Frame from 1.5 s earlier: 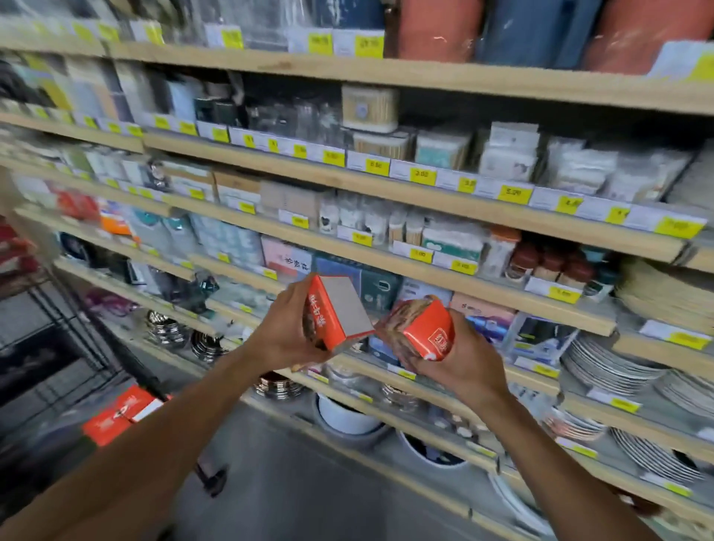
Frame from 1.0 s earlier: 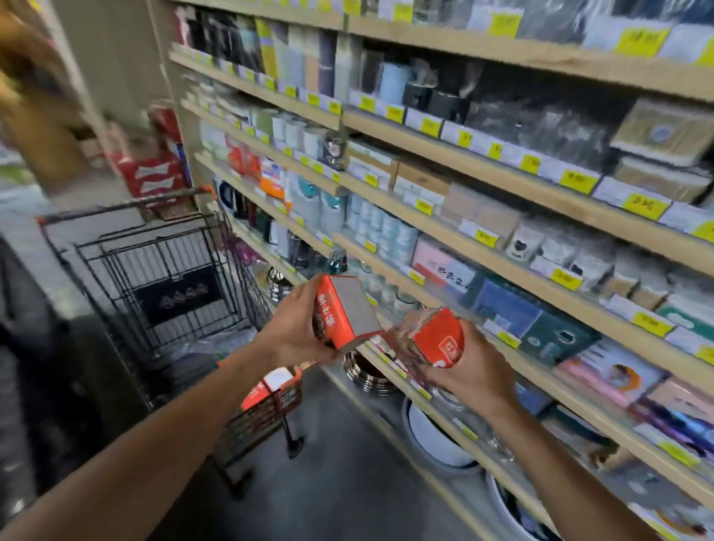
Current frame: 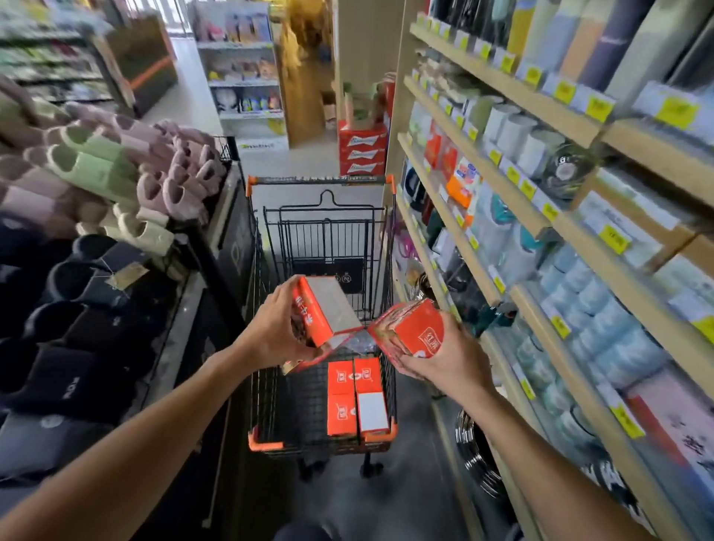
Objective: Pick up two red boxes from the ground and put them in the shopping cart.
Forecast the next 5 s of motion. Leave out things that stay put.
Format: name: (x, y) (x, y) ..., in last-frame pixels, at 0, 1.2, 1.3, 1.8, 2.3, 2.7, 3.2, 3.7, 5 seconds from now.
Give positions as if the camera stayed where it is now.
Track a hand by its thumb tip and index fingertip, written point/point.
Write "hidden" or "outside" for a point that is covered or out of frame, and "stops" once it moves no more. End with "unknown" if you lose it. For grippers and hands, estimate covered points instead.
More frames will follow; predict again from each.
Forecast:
red snack box: (324, 315) (318, 298) (320, 301) (323, 310) (331, 322) (345, 339) (343, 344) (343, 344) hidden
red snack box: (409, 332) (361, 325) (361, 329) (366, 349) (366, 351) (366, 351) (366, 351) (366, 351) hidden
left hand: (324, 357)/(303, 275) (324, 313)/(306, 283) (326, 318)/(307, 285) (328, 324)/(312, 292) (330, 342)/(322, 304) (341, 356)/(339, 322) (347, 342)/(343, 322) (360, 250)/(368, 229) unknown
right hand: (397, 357)/(435, 314) (343, 326)/(372, 315) (342, 330)/(372, 320) (345, 347)/(378, 342) (355, 331)/(377, 321) (360, 327)/(377, 316) (360, 321)/(374, 308) (380, 268)/(393, 253) unknown

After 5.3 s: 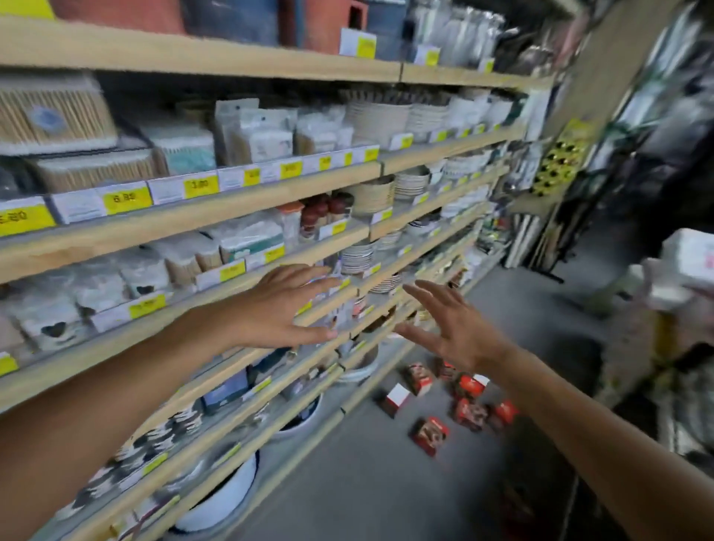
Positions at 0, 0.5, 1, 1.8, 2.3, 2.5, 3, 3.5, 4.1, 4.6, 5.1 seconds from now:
red snack box: hidden (522, 506) (522, 506) (522, 506) (522, 506) (522, 506) (522, 506) (522, 506) (522, 506) (522, 506) (524, 469)
red snack box: hidden outside outside outside outside outside outside outside outside (532, 532) (545, 508)
left hand: (336, 332)/(342, 276) (513, 361)/(528, 315) (619, 364)/(628, 328) (581, 321)/(596, 305) (603, 371)/(617, 362) (610, 389)/(612, 387) (558, 445)/(572, 443) (515, 474)/(527, 478) (505, 485)/(525, 486) (516, 513)/(549, 514) (521, 472)/(539, 463)
right hand: (400, 324)/(404, 283) (588, 381)/(602, 338) (669, 387)/(683, 353) (626, 352)/(646, 340) (633, 407)/(656, 409) (627, 430)/(650, 437) (570, 492)/(586, 507) (525, 532)/outside (518, 530)/outside (518, 518)/outside (529, 497)/(559, 524)

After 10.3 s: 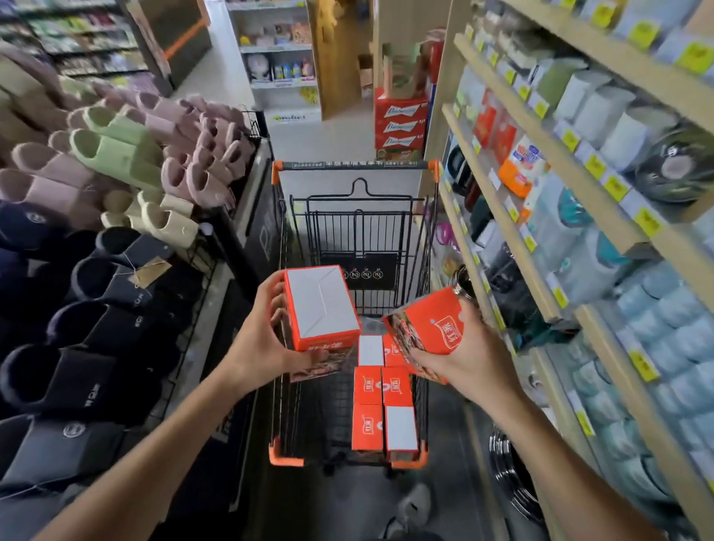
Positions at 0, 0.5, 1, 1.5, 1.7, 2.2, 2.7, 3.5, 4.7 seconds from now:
red snack box: (319, 315) (341, 271) (332, 262) (338, 287) (337, 296) (360, 293) (377, 320) (342, 250) hidden
red snack box: (426, 329) (414, 280) (389, 278) (393, 315) (397, 320) (399, 320) (399, 320) (399, 320) hidden
left hand: (326, 360)/(294, 275) (345, 307)/(319, 243) (336, 286)/(328, 248) (338, 312)/(332, 272) (336, 319)/(332, 279) (361, 314)/(356, 280) (375, 335)/(368, 307) (358, 218)/(374, 195) unknown
right hand: (409, 354)/(453, 300) (397, 293)/(435, 264) (376, 285)/(407, 271) (376, 319)/(405, 312) (381, 325)/(411, 317) (389, 309)/(407, 295) (396, 310)/(409, 296) (392, 249)/(405, 229) unknown

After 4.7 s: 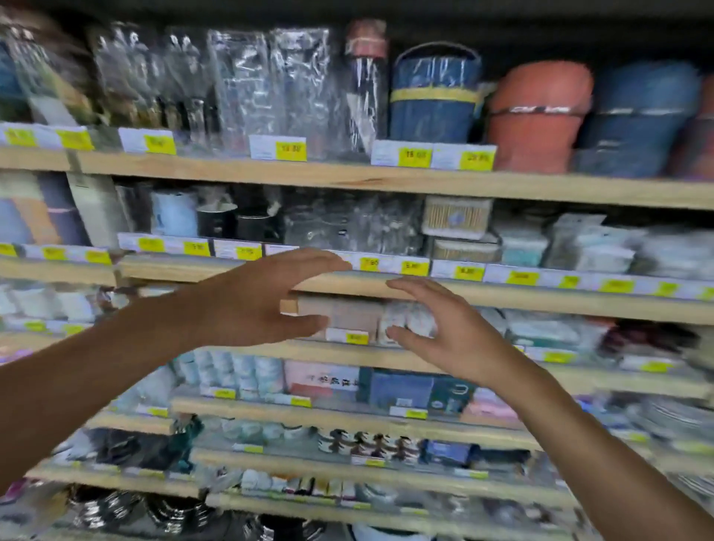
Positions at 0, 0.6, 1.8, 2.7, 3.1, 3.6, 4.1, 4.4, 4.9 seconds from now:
left hand: (332, 317)/(352, 262) (579, 431)/(616, 360) outside outside outside outside outside outside outside
right hand: (387, 326)/(387, 282) outside/(710, 401) outside outside outside outside outside outside outside

